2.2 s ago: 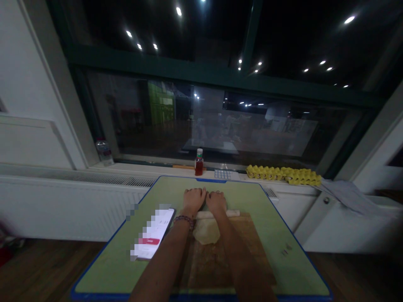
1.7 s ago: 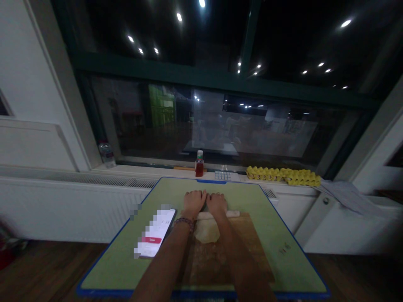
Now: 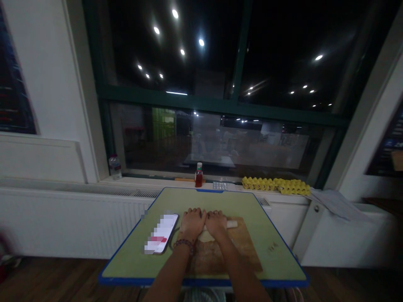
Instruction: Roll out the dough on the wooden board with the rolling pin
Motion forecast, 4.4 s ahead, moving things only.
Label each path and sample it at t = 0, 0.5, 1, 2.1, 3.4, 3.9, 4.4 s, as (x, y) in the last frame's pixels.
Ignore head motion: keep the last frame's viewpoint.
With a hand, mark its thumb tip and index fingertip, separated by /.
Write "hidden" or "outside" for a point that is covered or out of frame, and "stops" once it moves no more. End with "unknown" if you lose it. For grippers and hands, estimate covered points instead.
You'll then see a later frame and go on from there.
right hand: (208, 216)/(208, 218) (208, 217)/(208, 218) (209, 217)/(209, 218) (208, 213)/(209, 216) (207, 209)/(209, 211) stops

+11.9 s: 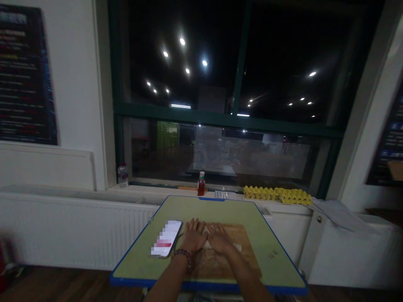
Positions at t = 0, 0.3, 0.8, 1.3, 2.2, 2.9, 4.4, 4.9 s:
wooden rolling pin: (212, 246) (212, 244) (213, 241) (214, 239) (214, 238) (214, 238) (213, 243) (212, 244)
left hand: (205, 232)/(204, 223) (206, 229)/(205, 222) (205, 224)/(201, 217) (206, 221)/(201, 217) (205, 220)/(200, 219) (205, 221)/(201, 219) (207, 228)/(205, 223) (206, 228)/(202, 223)

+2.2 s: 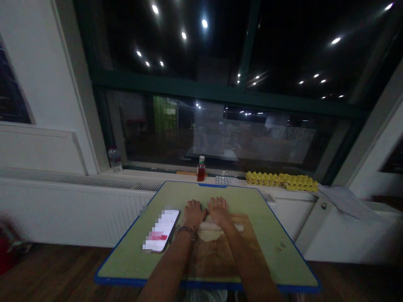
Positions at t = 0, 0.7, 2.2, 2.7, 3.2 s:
wooden rolling pin: (215, 226) (214, 227) (213, 233) stops
left hand: (205, 209)/(199, 206) (205, 210)/(200, 207) (207, 218)/(205, 212) stops
right hand: (209, 204)/(211, 199) (209, 206)/(212, 203) (211, 215)/(212, 212) (211, 217)/(211, 213) unknown

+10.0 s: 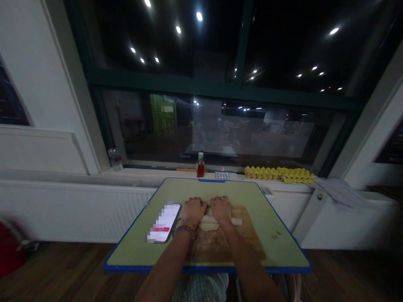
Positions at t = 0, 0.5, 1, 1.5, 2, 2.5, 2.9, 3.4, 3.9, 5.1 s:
right hand: (213, 199)/(214, 202) (211, 203)/(214, 206) (210, 207)/(212, 208) (210, 208)/(212, 209) (210, 207)/(212, 206) (209, 205)/(212, 204) (210, 203)/(213, 202) (211, 201)/(213, 202) (212, 197)/(213, 200) (214, 191)/(214, 194)

